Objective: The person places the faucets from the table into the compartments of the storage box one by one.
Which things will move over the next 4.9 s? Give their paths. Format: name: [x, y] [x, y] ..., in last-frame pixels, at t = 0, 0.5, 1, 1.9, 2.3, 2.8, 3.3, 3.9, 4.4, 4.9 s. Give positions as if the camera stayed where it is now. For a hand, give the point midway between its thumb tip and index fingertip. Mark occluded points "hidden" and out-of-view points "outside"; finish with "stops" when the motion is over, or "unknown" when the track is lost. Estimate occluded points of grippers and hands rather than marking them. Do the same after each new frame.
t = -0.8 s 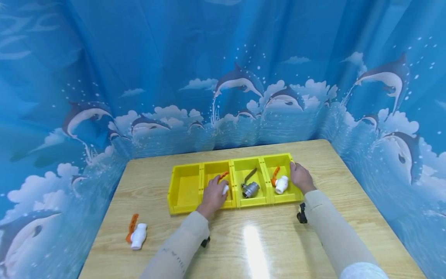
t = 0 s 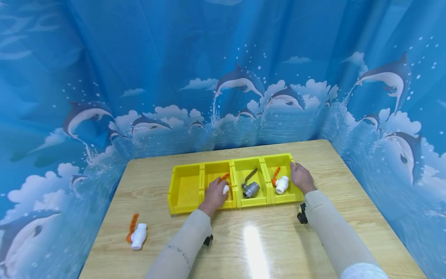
left hand: [228, 190] [228, 191] [229, 191] [228, 189] [229, 188] [228, 188] [225, 189] [213, 191] [198, 194] [187, 194]

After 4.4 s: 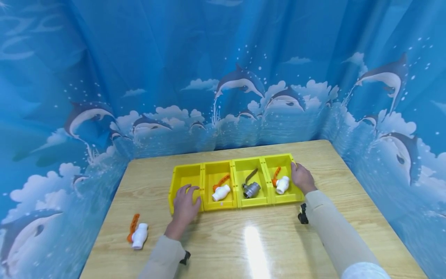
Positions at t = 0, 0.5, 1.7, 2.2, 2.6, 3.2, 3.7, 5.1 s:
left hand: [198, 194] [188, 194] [178, 198] [178, 199] [174, 197] [168, 202] [166, 207] [157, 220]

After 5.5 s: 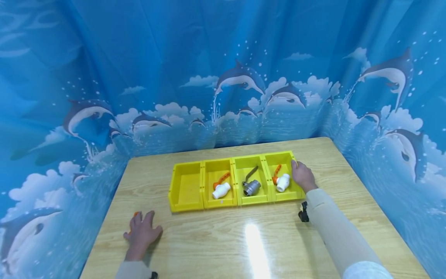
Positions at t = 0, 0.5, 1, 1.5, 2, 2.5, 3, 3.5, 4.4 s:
white valve with orange handle: [136, 215] [136, 215] [139, 221] [143, 227] [144, 226] [146, 226] [148, 224] [150, 223] [154, 223]
left hand: [155, 221] [152, 224] [150, 225] [147, 226] [147, 228] [148, 228] [150, 226] [151, 225] [152, 221]

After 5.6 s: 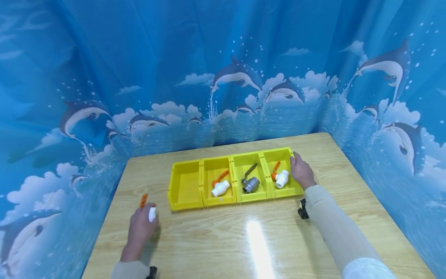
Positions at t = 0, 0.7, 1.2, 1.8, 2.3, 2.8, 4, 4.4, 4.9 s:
white valve with orange handle: [150, 212] [155, 204] [161, 201] [165, 199] [169, 198] [172, 195] [177, 193] [181, 191] [194, 185]
left hand: [154, 212] [160, 204] [164, 199] [168, 199] [173, 197] [176, 195] [182, 193] [185, 192] [199, 187]

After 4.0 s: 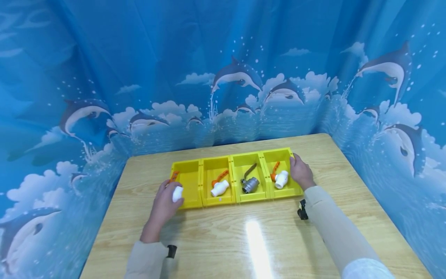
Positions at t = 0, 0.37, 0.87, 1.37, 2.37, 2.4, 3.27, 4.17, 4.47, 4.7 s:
white valve with orange handle: [176, 192] [180, 191] [193, 185] [202, 184] [198, 181] [198, 181] [193, 182] [192, 185] stops
left hand: [181, 192] [184, 191] [198, 186] [208, 185] [201, 183] [201, 183] [195, 184] [194, 187] stops

